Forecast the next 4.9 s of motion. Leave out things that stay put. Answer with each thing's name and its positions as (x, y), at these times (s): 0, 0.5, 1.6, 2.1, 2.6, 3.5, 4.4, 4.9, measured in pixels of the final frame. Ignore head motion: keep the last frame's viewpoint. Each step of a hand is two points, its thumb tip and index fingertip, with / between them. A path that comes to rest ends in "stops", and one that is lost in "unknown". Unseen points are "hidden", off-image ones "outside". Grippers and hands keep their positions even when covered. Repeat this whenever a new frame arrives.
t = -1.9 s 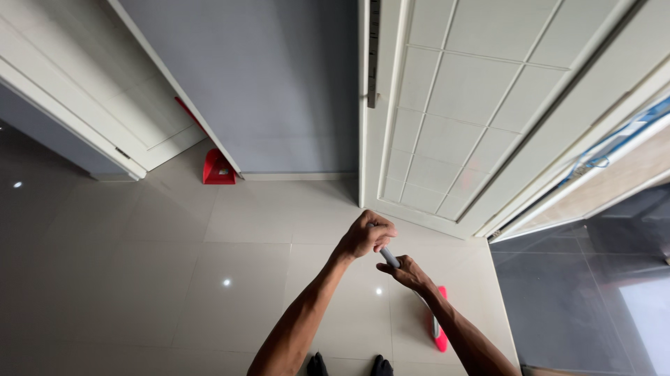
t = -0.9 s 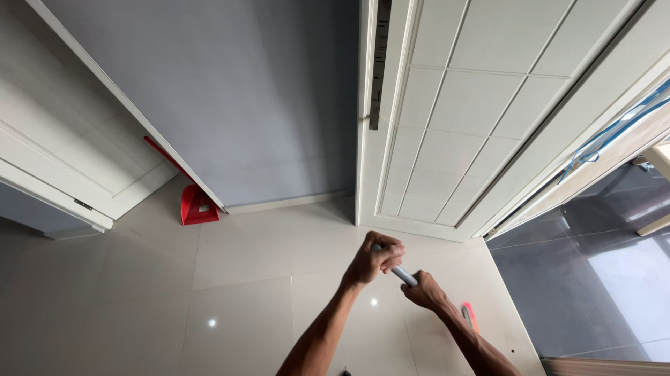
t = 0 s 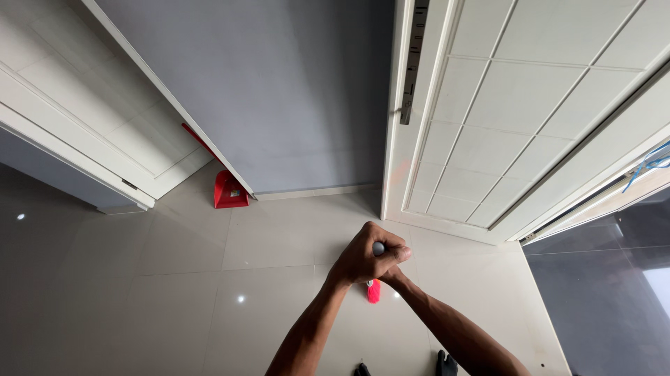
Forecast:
broom with grey handle and pink-orange bristles: (374, 282) (523, 266) (343, 246) (476, 251) (552, 249) (328, 255) (553, 330) (397, 331)
left hand: (405, 250)/(380, 258) (504, 197)/(481, 217) (335, 216)/(318, 232) (444, 199)/(425, 217) (525, 211)/(507, 226) (319, 223)/(299, 234) (530, 275)/(506, 287) (359, 287)/(338, 303)
right hand: (362, 245)/(352, 244) (470, 255)/(479, 257) (316, 243)/(316, 244) (431, 243)/(433, 245) (493, 247)/(498, 250) (308, 244)/(309, 241) (497, 303)/(507, 311) (362, 301)/(380, 310)

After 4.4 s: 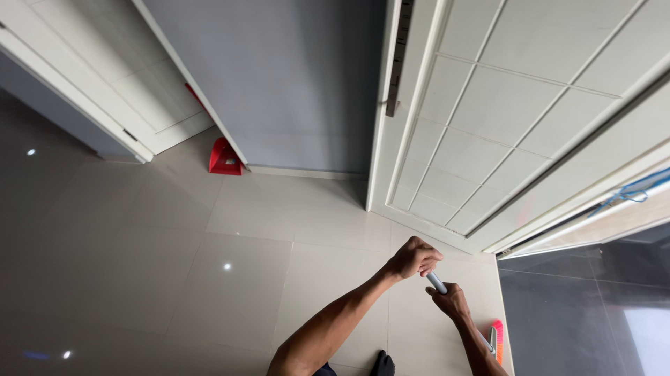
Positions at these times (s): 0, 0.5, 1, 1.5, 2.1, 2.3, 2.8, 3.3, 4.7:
broom with grey handle and pink-orange bristles: (461, 311) (307, 290) (180, 288) (379, 333) (407, 358) (333, 335) (190, 297) outside (194, 290)
left hand: (439, 253)/(416, 262) (262, 236)/(241, 250) (168, 261)/(149, 269) (344, 272)/(319, 283) (375, 296)/(351, 306) (301, 273)/(275, 282) (192, 276)/(172, 282) (333, 326)/(306, 331) (133, 280)/(128, 287)
right hand: (425, 286)/(434, 295) (293, 266)/(309, 277) (199, 249)/(198, 252) (360, 298)/(369, 311) (367, 308)/(381, 329) (306, 283)/(322, 303) (215, 261)/(224, 253) (359, 335)/(364, 353) (213, 270)/(214, 280)

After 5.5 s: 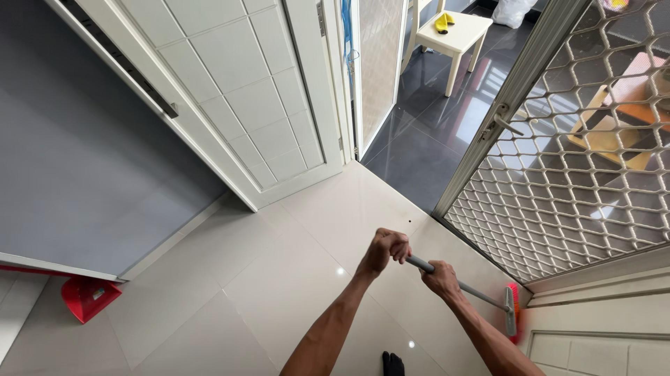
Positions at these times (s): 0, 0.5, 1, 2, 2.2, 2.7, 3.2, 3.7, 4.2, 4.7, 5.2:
broom with grey handle and pink-orange bristles: (464, 287) (401, 309) (166, 365) outside (380, 371) outside outside outside outside outside outside
left hand: (405, 235)/(390, 254) (330, 259)/(314, 278) (66, 337)/(43, 358) (317, 331)/(302, 348) (296, 325)/(281, 342) outside outside (231, 359)/(216, 374) outside outside outside
right hand: (421, 267)/(426, 274) (356, 295)/(373, 299) (157, 334)/(187, 334) (366, 336)/(371, 347) (349, 337)/(358, 346) (167, 361)/(196, 366) (97, 372)/outside (317, 358)/(322, 367) (251, 363)/(271, 374) outside outside

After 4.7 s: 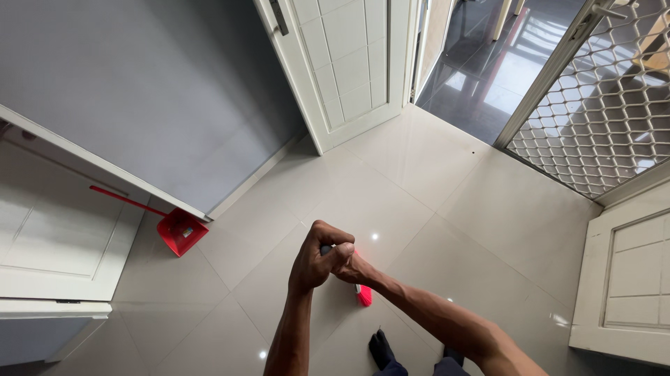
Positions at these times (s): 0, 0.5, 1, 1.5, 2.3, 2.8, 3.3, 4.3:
broom with grey handle and pink-orange bristles: (356, 274) (448, 285) (584, 308) (485, 298) (438, 327) outside outside outside
left hand: (346, 248)/(328, 260) (416, 238)/(395, 255) (525, 256)/(504, 269) (432, 243)/(410, 257) (420, 297)/(391, 299) outside outside outside
right hand: (326, 256)/(332, 261) (397, 268)/(415, 279) (506, 285)/(520, 296) (422, 280)/(438, 288) (379, 296)/(398, 312) (506, 374)/outside outside (485, 356)/(496, 368)

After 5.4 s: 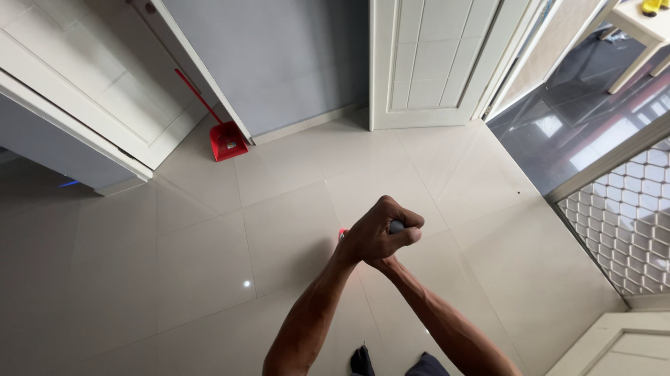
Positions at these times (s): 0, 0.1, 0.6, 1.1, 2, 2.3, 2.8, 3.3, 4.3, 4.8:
broom with grey handle and pink-orange bristles: (361, 242) (379, 251) (603, 275) (566, 264) (418, 208) (418, 204) (416, 201) (404, 199) (403, 205) (437, 213)
white panelled door with lock and keys: (623, 350) (623, 350) (623, 350) (623, 350) (623, 350) (623, 350) (623, 350) (623, 350) (623, 350) outside
left hand: (412, 233)/(386, 229) (432, 239)/(405, 235) (571, 225)/(551, 243) (528, 214)/(518, 235) (398, 170)/(385, 193) (399, 167)/(383, 186) (379, 161)/(370, 182) (360, 164)/(350, 186) (360, 176)/(348, 198) (408, 174)/(390, 196)
right hand: (350, 233)/(346, 227) (369, 230)/(363, 224) (534, 256)/(546, 261) (510, 250)/(515, 251) (391, 207)/(394, 212) (388, 205)/(389, 207) (380, 204)/(381, 204) (372, 205)/(375, 206) (373, 211)/(379, 215) (401, 212)/(407, 220)

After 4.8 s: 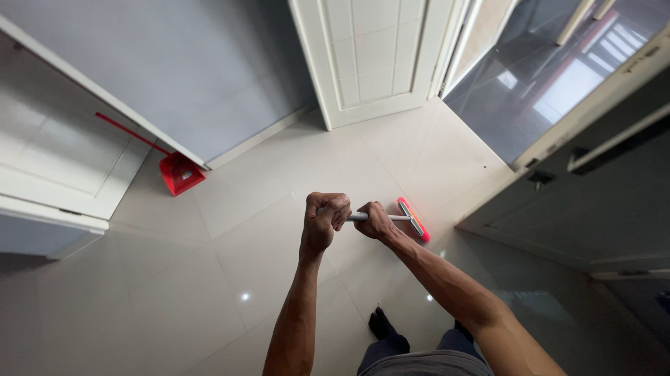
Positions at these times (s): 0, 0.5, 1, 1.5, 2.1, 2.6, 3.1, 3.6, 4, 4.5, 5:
broom with grey handle and pink-orange bristles: (388, 217) (516, 223) (589, 233) (577, 236) (497, 239) (660, 291) (601, 263) (494, 242) (383, 266) (542, 277) (641, 311)
white panelled door with lock and keys: (591, 178) outside outside outside stops
left hand: (341, 196)/(329, 222) (498, 214)/(476, 233) (591, 246)/(573, 260) (583, 238)/(568, 252) (588, 263)/(556, 265) (669, 264)/(629, 276) (586, 240)/(568, 260) (465, 254)/(456, 277) (386, 301)/(372, 314) (521, 286)/(500, 304) (612, 262)/(593, 283)
right hand: (360, 216)/(366, 223) (462, 221)/(467, 229) (522, 230)/(530, 237) (514, 229)/(520, 234) (458, 222)/(465, 235) (566, 263)/(569, 273) (530, 249)/(533, 253) (443, 242)/(454, 247) (347, 263)/(354, 259) (476, 255)/(481, 266) (553, 283)/(566, 292)

